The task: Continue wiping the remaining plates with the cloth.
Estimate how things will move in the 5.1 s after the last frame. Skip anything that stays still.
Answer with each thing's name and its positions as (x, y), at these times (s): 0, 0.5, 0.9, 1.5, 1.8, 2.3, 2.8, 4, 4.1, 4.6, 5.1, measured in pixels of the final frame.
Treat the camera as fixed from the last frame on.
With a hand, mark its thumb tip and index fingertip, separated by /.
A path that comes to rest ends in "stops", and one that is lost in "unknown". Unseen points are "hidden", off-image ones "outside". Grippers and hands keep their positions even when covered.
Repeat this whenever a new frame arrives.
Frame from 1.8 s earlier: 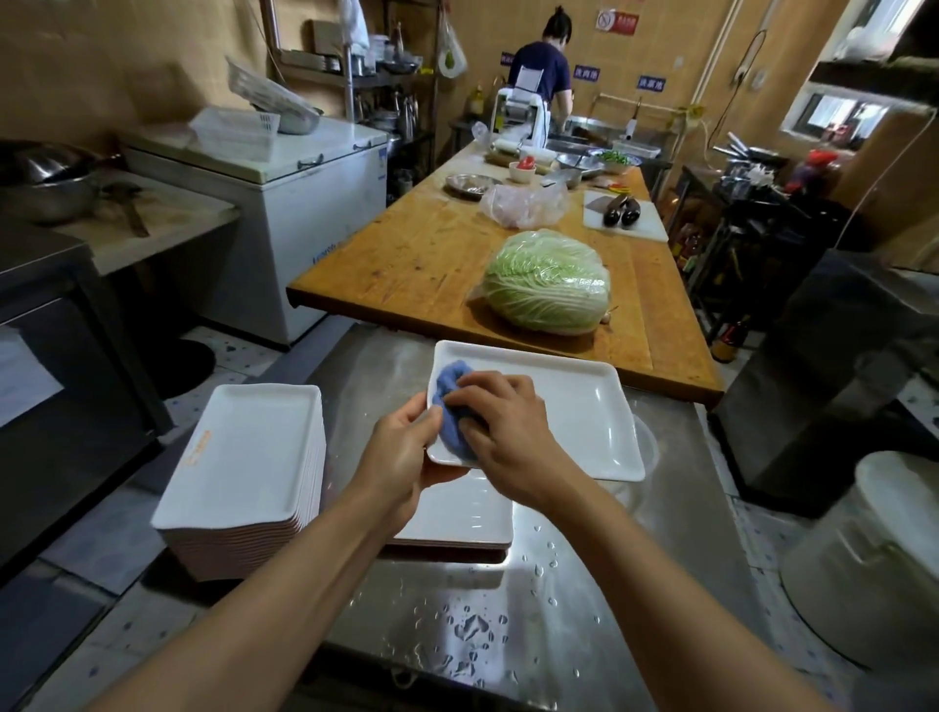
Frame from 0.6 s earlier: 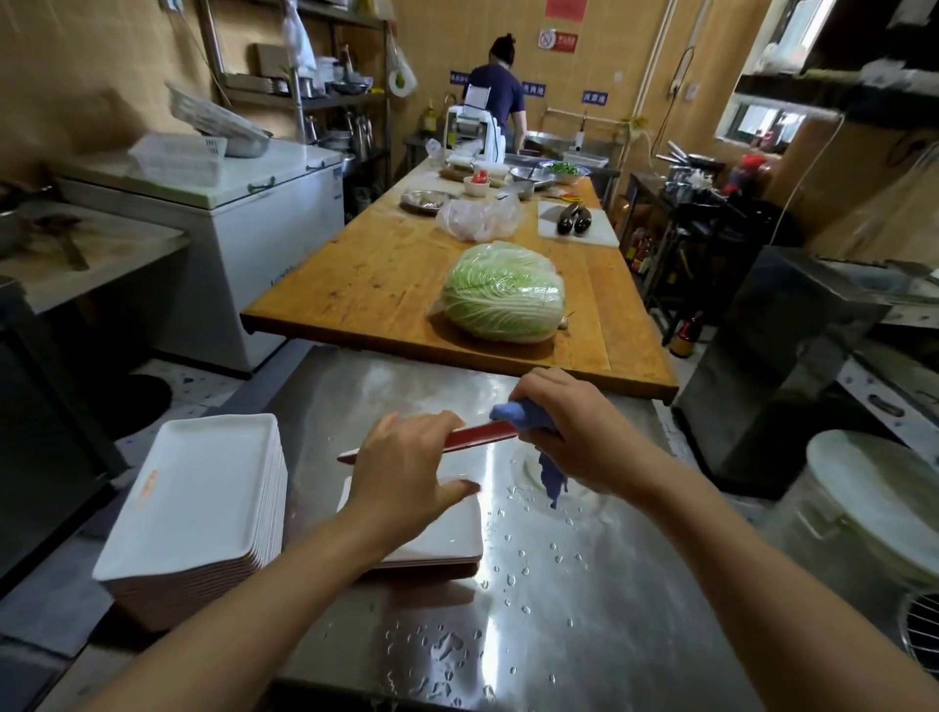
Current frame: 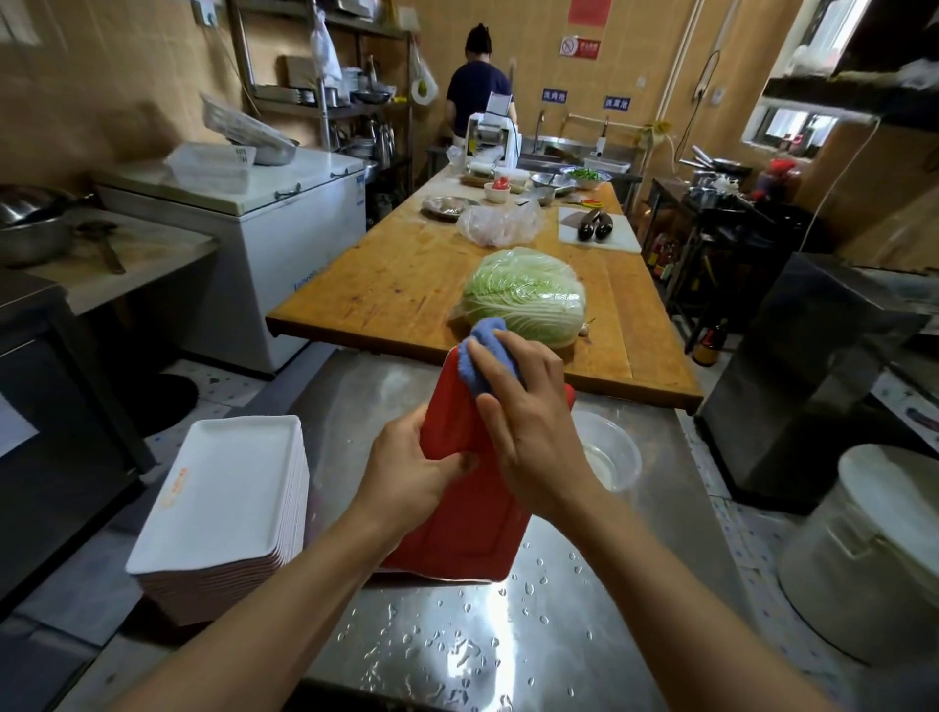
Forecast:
blue cloth: (483, 352) (518, 365) (524, 437) (557, 444) (487, 386) (453, 442) (467, 418) (364, 498) (365, 503) (389, 506) (462, 497)
white rectangular plate with red underside: (472, 470) (468, 460) (450, 426) (472, 464) (478, 465) (483, 435) (400, 431) (229, 497) (224, 502) (234, 483) (219, 484)
left hand: (482, 457)/(477, 418) (450, 434)/(446, 411) (442, 395)/(426, 383) (407, 412)/(424, 420) (430, 418)/(448, 423) (394, 397)/(419, 400) (308, 420)/(328, 420) (176, 582)/(177, 560) (165, 592)/(175, 565) (186, 576)/(198, 539) (362, 518)/(359, 476)
right hand: (478, 387)/(473, 340) (509, 388)/(527, 338) (505, 445)/(507, 393) (542, 462)/(514, 407) (490, 408)/(474, 360) (426, 471)/(401, 416) (470, 446)/(460, 402) (365, 462)/(357, 439) (367, 465)/(360, 443) (392, 471)/(386, 449) (467, 466)/(460, 446)

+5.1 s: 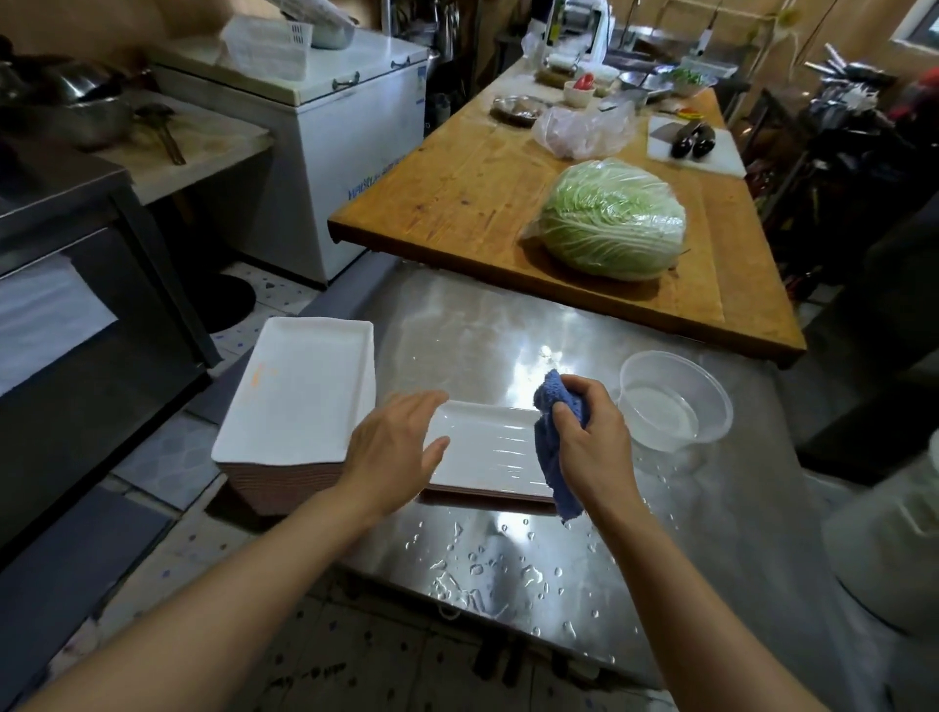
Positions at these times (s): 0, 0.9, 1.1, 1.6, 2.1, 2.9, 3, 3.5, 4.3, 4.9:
blue cloth: (553, 433) (620, 455) (622, 455) (671, 433) (754, 418) (772, 415) (770, 417) (712, 327) (579, 308) (648, 381)
white rectangular plate with red underside: (481, 448) (490, 452) (488, 446) (530, 392) (649, 325) (685, 331) (682, 334) (656, 355) (600, 369) (569, 342)
left hand: (441, 440)/(439, 397) (418, 459)/(421, 447) (417, 450)/(414, 437) (460, 413)/(466, 378) (606, 331)/(611, 298) (634, 330)/(654, 300) (634, 332)/(652, 302) (599, 375)/(598, 331) (506, 399)/(508, 350) (489, 378)/(483, 325)
right hand: (562, 400)/(555, 378) (631, 428)/(622, 406) (630, 425)/(623, 404) (678, 399)/(669, 386) (770, 389)/(771, 373) (792, 387)/(790, 372) (790, 388)/(790, 373) (707, 332)/(722, 315) (586, 340)/(584, 314) (660, 386)/(649, 385)

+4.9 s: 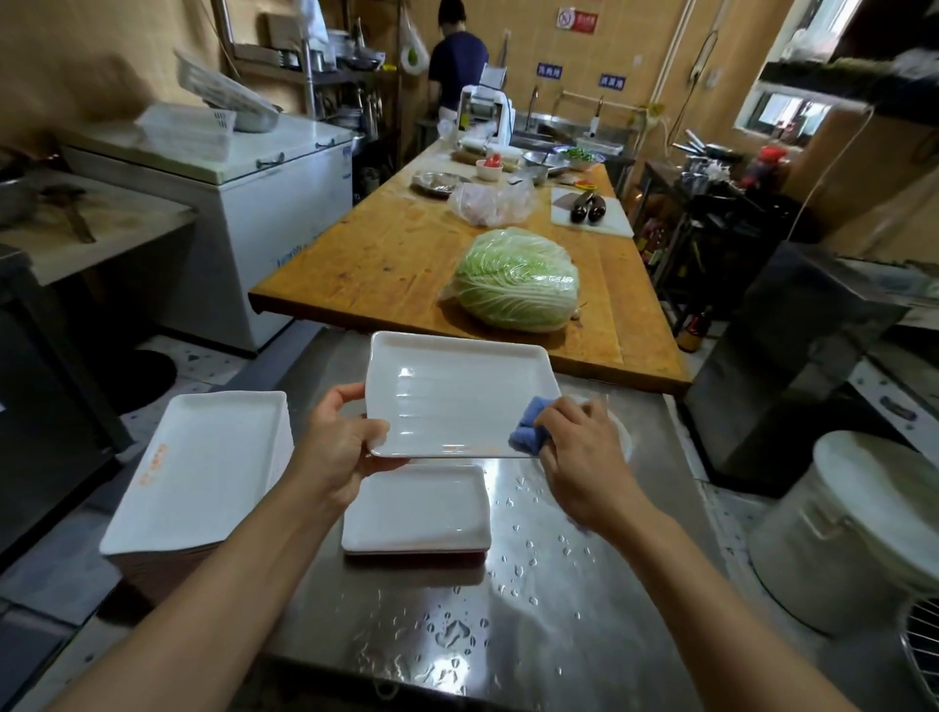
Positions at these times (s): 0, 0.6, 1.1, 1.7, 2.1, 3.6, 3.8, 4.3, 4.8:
blue cloth: (531, 426) (431, 369) (467, 433) (528, 430) (527, 411) (508, 401) (531, 412) (571, 410) (491, 355)
white rectangular plate with red underside: (462, 396) (492, 403) (479, 403) (445, 428) (446, 429) (443, 404) (463, 410) (495, 429) (492, 437)
left hand: (387, 437)/(381, 388) (402, 411)/(403, 386) (379, 409)/(382, 391) (370, 406)/(384, 421) (478, 434)/(464, 404) (433, 378)/(422, 365) (448, 383)/(446, 370) (448, 394)/(439, 386) (452, 415)/(453, 385)
right hand: (540, 429)/(534, 428) (437, 378)/(416, 351) (450, 458)/(416, 435) (542, 453)/(524, 425) (524, 406)/(506, 391) (498, 423)/(507, 364) (515, 437)/(524, 373) (567, 446)/(542, 385) (501, 391)/(480, 333)

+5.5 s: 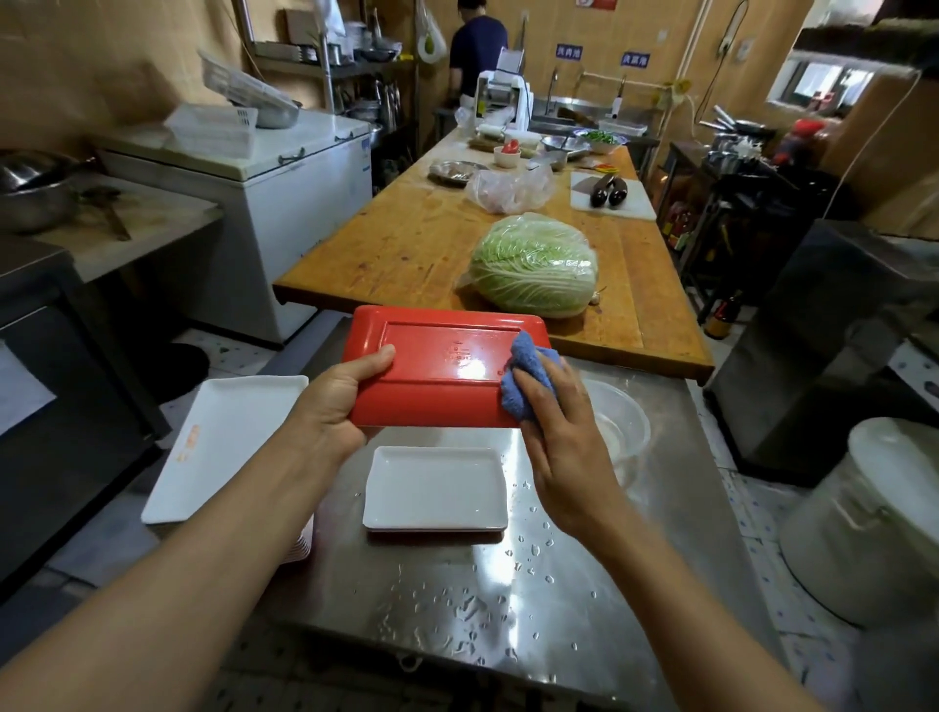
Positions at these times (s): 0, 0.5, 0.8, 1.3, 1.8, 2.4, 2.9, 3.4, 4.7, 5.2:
blue cloth: (524, 374) (409, 393) (415, 375) (406, 414) (366, 446) (372, 467) (415, 467) (482, 464) (582, 447) (653, 426)
white rectangular plate with red underside: (445, 367) (437, 368) (404, 387) (321, 415) (217, 399) (240, 456) (248, 441) (231, 443) stops
white rectangular plate with red underside: (436, 489) (436, 489) (436, 489) (436, 489) (436, 489) (436, 489) (436, 489) (436, 489) (496, 399) (630, 327)
left hand: (401, 354)/(394, 349) (337, 343)/(384, 362) (298, 359)/(333, 378) (202, 413)/(222, 405) (180, 437)/(167, 419) (180, 535)/(184, 518) (228, 539)/(215, 491) (377, 477)/(371, 450) (397, 454)/(407, 429) (511, 364)/(507, 339)
right hand: (521, 413)/(514, 367) (365, 426)/(352, 369) (382, 382)/(378, 332) (403, 411)/(394, 388) (370, 420)/(369, 388) (376, 436)/(367, 413) (417, 436)/(411, 413) (485, 436)/(482, 413) (589, 417)/(588, 400) (663, 400)/(666, 382)

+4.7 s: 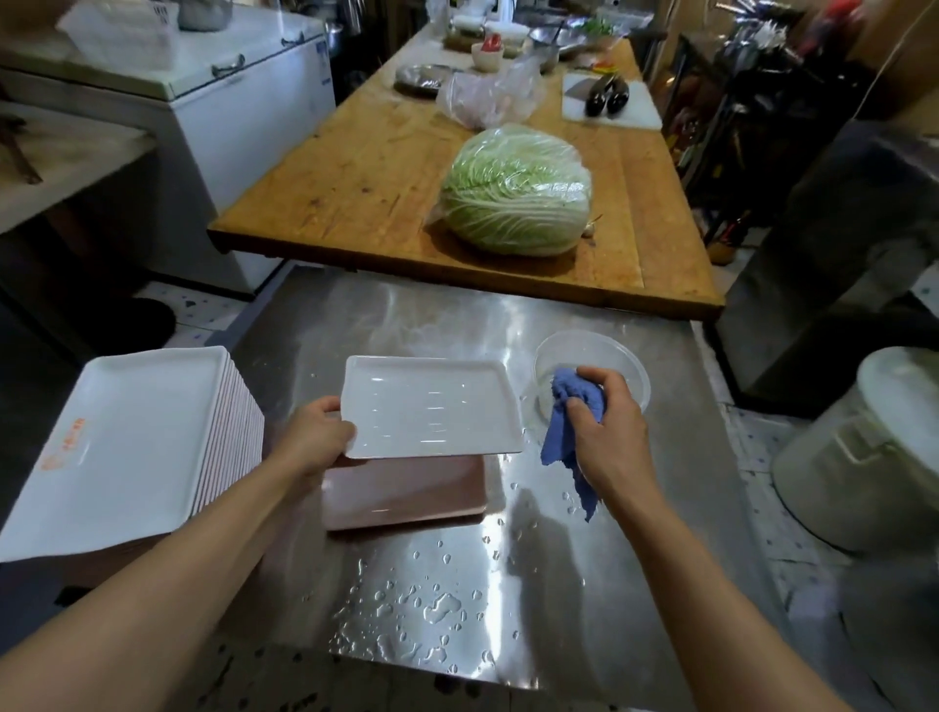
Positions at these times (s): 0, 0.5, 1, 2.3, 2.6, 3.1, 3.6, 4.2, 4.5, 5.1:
blue cloth: (568, 429) (656, 400) (680, 395) (468, 386) (397, 353) (525, 372) (392, 378) (386, 451) (498, 447) (500, 426)
white rectangular plate with red underside: (431, 407) (531, 318) (582, 310) (531, 379) (502, 403) (444, 401) (475, 388) (454, 376) (413, 381) (426, 415)
left hand: (347, 440)/(360, 407) (480, 325)/(473, 293) (527, 308)/(533, 276) (423, 418)/(431, 355) (383, 434)/(385, 357) (339, 437)/(344, 373) (338, 405)/(352, 358) (315, 399)/(329, 363) (293, 395)/(304, 366) (460, 479)/(443, 384)
right hand: (576, 391)/(575, 371) (669, 366)/(675, 343) (693, 364)/(699, 339) (474, 419)/(451, 375) (405, 360)/(401, 328) (531, 364)/(526, 335) (394, 379)/(379, 342) (382, 481)/(352, 444) (550, 494)/(509, 447) (540, 435)/(511, 407)

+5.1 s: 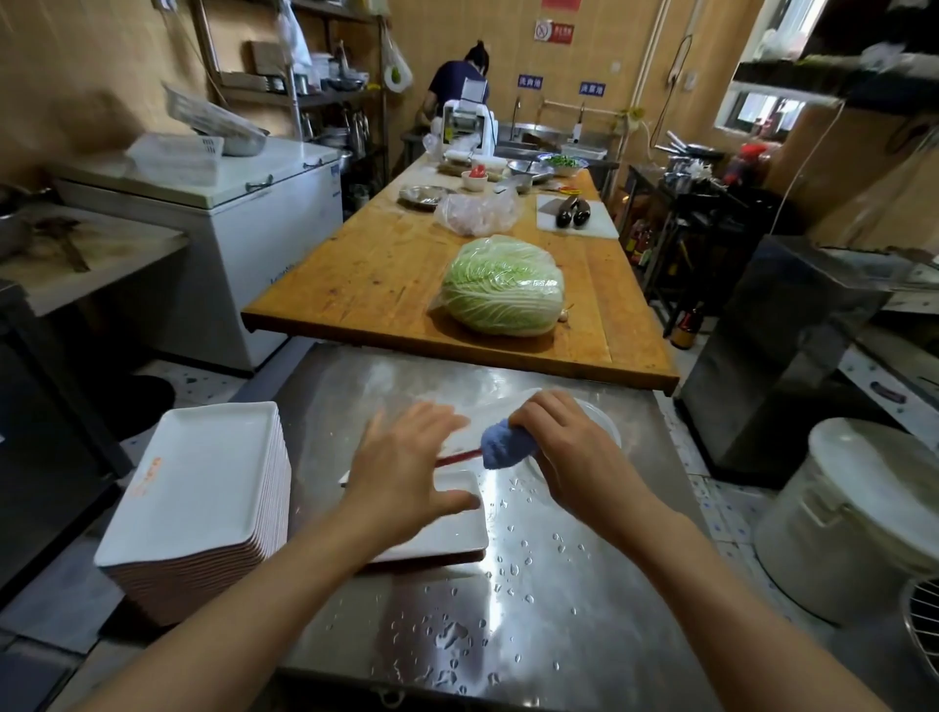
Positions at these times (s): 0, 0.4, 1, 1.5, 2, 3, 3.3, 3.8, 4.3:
blue cloth: (506, 443) (546, 402) (470, 389) (495, 431) (558, 463) (510, 432) (502, 438) (426, 436) (422, 447)
white rectangular plate with red underside: (448, 445) (452, 446) (436, 468) (440, 412) (469, 468) (431, 418) (439, 416) (384, 441) (307, 480)
left hand: (477, 485)/(463, 417) (453, 451)/(451, 434) (434, 449)/(432, 418) (433, 389)/(425, 370) (414, 354)/(429, 372) (385, 403)/(387, 410) (399, 394)/(407, 404) (336, 420)/(357, 422) (216, 470)/(251, 459)
right hand: (534, 450)/(514, 428) (560, 392)/(536, 348) (476, 376)/(474, 330) (490, 423)/(509, 363) (536, 456)/(528, 403) (510, 436)/(508, 380) (456, 461)/(454, 403) (390, 420)/(388, 365) (422, 409)/(409, 410)

